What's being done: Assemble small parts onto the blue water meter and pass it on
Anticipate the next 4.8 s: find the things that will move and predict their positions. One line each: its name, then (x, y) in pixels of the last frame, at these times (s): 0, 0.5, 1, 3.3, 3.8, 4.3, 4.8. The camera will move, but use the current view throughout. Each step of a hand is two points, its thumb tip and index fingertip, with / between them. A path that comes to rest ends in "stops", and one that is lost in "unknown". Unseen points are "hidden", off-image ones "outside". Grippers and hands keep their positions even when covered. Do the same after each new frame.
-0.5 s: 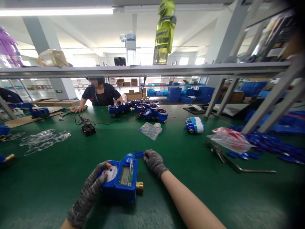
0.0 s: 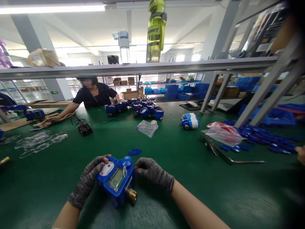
blue water meter with brass fittings: (117, 180) (117, 180) (118, 180) hidden (65, 153) stops
right hand: (137, 170)/(135, 169) (136, 171)/(134, 172) (136, 173)/(133, 174) (132, 166)/(133, 161) (144, 156)/(143, 151) (139, 159)/(138, 156) (129, 165)/(129, 157)

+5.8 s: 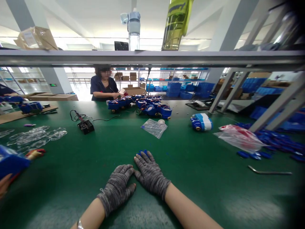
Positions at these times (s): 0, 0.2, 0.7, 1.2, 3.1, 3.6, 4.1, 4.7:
blue water meter with brass fittings: hidden hidden hidden hidden outside outside outside (195, 159)
right hand: (134, 170)/(134, 158) (136, 169)/(138, 156) (143, 163)/(145, 151) (146, 160)/(149, 149) (143, 161)/(143, 150) (152, 153)/(148, 147) (151, 151)/(155, 141) (192, 145)/(189, 141)

